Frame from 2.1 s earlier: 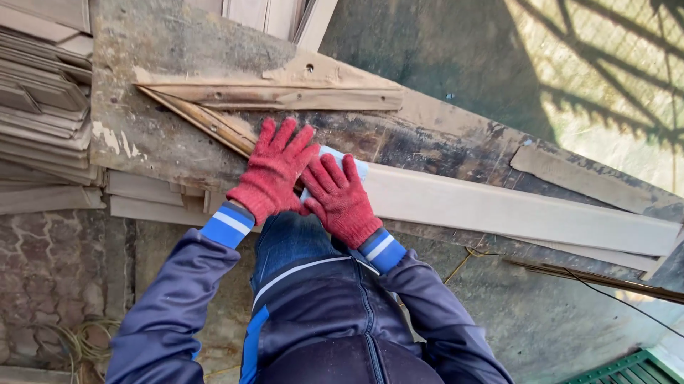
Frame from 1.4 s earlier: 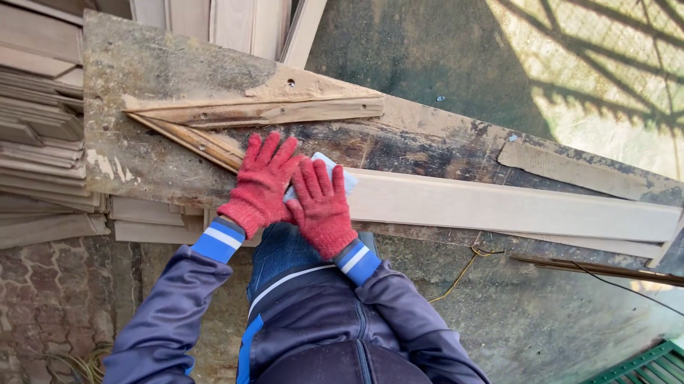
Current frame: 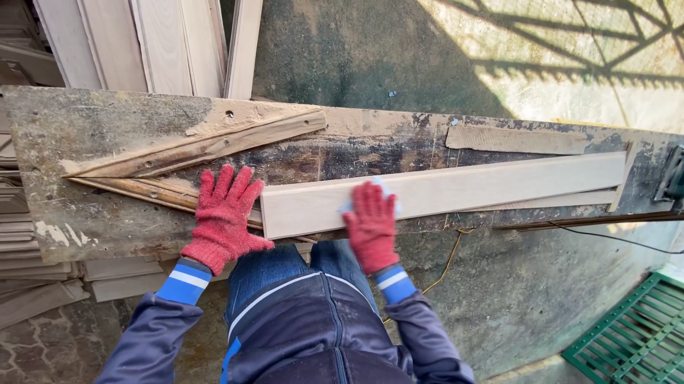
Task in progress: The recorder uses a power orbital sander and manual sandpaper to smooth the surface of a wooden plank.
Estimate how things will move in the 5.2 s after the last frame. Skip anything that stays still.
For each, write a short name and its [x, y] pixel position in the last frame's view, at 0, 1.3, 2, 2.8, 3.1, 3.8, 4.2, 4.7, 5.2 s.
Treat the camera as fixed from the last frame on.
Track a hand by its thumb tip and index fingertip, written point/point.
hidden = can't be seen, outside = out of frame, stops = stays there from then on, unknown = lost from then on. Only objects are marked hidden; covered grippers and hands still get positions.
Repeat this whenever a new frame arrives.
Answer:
pale wooden plank: [454, 190] [454, 190] [468, 198] [471, 202] [469, 198] [453, 198] stops
light blue sandpaper: [371, 199] [459, 194] [535, 190] [477, 189] [502, 199] [501, 202] [467, 186] [431, 197] [426, 202]
left hand: [272, 249]/[259, 182] [263, 245]/[259, 176] [387, 183]/[372, 156] [391, 185]/[377, 159] [388, 184]/[376, 157] [384, 185]/[372, 158] stops
right hand: [343, 213]/[355, 186] [438, 194]/[457, 175] [517, 183]/[535, 171] [450, 199]/[469, 177] [478, 202]/[492, 182] [484, 202]/[501, 187] [442, 192]/[458, 170] [406, 210]/[413, 185] [400, 214]/[408, 190]

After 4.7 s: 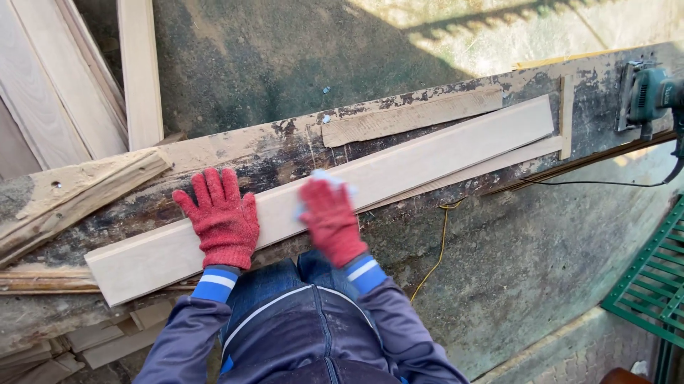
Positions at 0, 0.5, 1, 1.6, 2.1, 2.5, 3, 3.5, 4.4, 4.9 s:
pale wooden plank: [337, 191] [338, 191] [336, 193] [337, 192] [386, 187] [397, 182] [419, 176] [431, 173] [427, 172] [421, 173]
light blue sandpaper: [324, 194] [319, 201] [330, 191] [472, 158] [466, 148] [513, 131] [537, 142] [520, 136] [570, 127] [568, 130]
left hand: [252, 198]/[227, 172] [253, 197]/[229, 170] [255, 194]/[232, 168] [268, 187]/[239, 154] [363, 173]/[345, 173] [375, 173]/[360, 163] [392, 169]/[381, 162] [410, 166]/[401, 151] stops
right hand: [299, 216]/[300, 187] [291, 223]/[294, 194] [300, 213]/[307, 186] [456, 161]/[469, 141] [443, 168]/[455, 137] [486, 140]/[515, 116] [517, 150]/[539, 131] [495, 143]/[522, 121] [553, 130]/[575, 112] [550, 135]/[571, 118]

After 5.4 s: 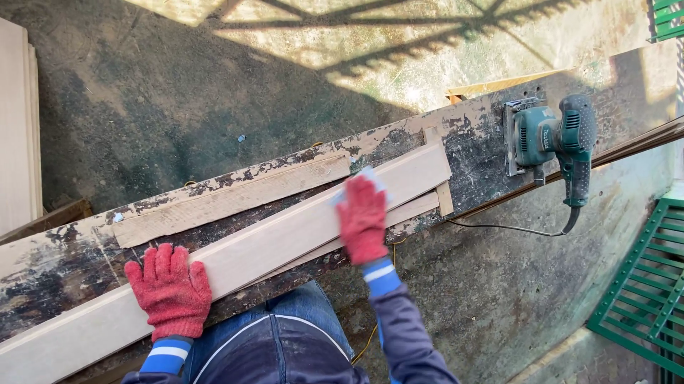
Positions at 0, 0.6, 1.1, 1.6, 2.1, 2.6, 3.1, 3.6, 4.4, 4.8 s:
pale wooden plank: [219, 269] [221, 266] [220, 265] [218, 268] [217, 268] [224, 270] [224, 270] [210, 271] [222, 268] [241, 260]
light blue sandpaper: [360, 189] [366, 185] [358, 207] [345, 216] [375, 179] [404, 175] [363, 189] [312, 221] [427, 184] [351, 197]
left hand: [200, 265]/[181, 251] [198, 265]/[180, 249] [199, 264]/[181, 248] [200, 265]/[181, 249] [200, 264]/[182, 249] [203, 267]/[186, 251] [200, 267]/[184, 252] [195, 266]/[177, 250] [190, 269]/[171, 252] [267, 233]/[248, 213]
right hand: [338, 204]/[352, 179] [347, 200]/[359, 174] [343, 221]/[358, 197] [322, 229]/[343, 203] [355, 186]/[375, 165] [386, 179]/[403, 160] [345, 203]/[350, 178] [293, 242]/[292, 216] [415, 189]/[432, 170] [337, 218]/[335, 193]

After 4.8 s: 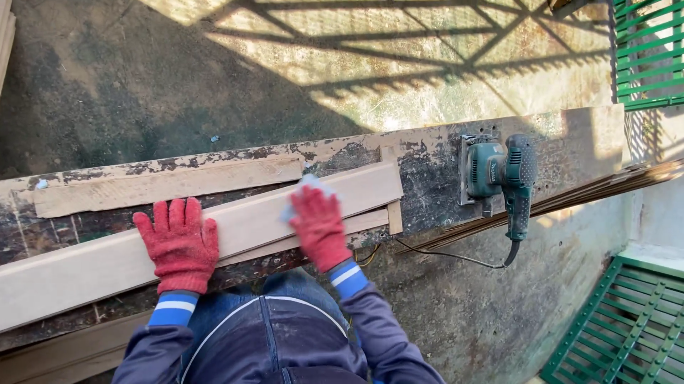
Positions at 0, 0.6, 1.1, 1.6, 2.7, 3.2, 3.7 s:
pale wooden plank: [176, 247] [182, 243] [121, 261] [96, 262] [33, 278] [35, 276] [151, 246]
light blue sandpaper: [308, 198] [344, 181] [230, 218] [227, 231] outside [18, 273] [329, 210]
left hand: [211, 222]/[193, 200] [214, 221]/[197, 200] [211, 223]/[191, 204] outside outside outside outside
right hand: [290, 219]/[291, 193] [324, 200]/[328, 174] [236, 240]/[230, 210] [271, 238]/[259, 212] [4, 306]/outside [75, 289]/[53, 259] [330, 212]/[342, 188]

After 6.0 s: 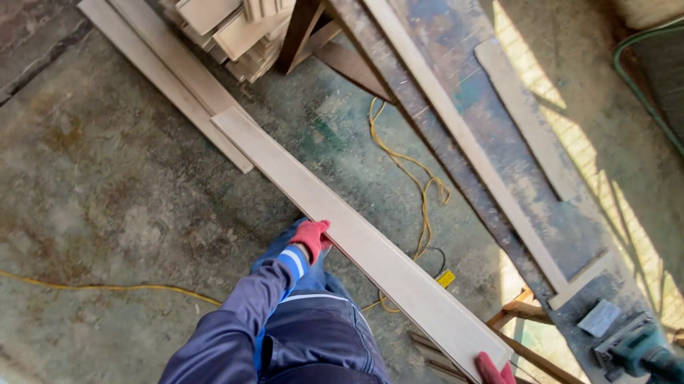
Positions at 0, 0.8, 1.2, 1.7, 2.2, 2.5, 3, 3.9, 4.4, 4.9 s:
pale wooden plank: [358, 240] [234, 120] [196, 60] [186, 15] [187, 28] [209, 69] [209, 69] hidden hidden hidden
left hand: [328, 221]/[325, 220] [238, 142]/[232, 134] [216, 106]/[208, 103] [201, 138]/[195, 139] [189, 118]/[185, 118] [189, 119]/[184, 120] [223, 107]/[223, 106] [541, 315]/[551, 303] [610, 374]/[621, 374] [603, 374]/[614, 365]
right hand: [487, 359]/[486, 346] [308, 212]/[317, 206] [278, 140]/[288, 139] [251, 88]/[264, 93] [264, 119]/[280, 121] [274, 121]/[287, 124] [315, 168]/[321, 167] [482, 373]/[478, 371] outside outside

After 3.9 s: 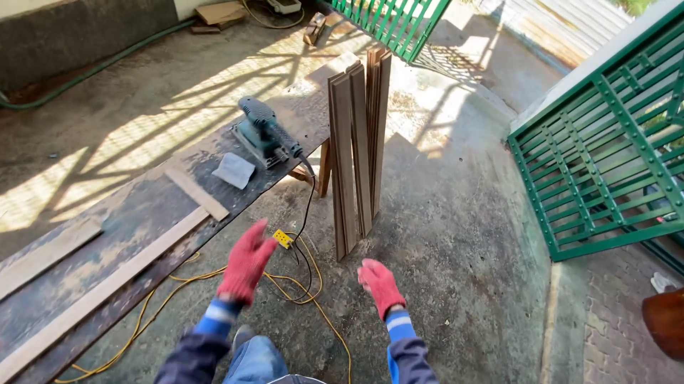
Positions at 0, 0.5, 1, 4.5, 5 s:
pale wooden plank: [341, 165] [353, 147] [357, 129] outside outside
left hand: [277, 245]/[266, 225] [333, 118]/[330, 107] [336, 119]/[327, 110] outside outside
right hand: [360, 269]/[362, 262] [357, 161]/[359, 155] [368, 164]/[366, 162] unknown

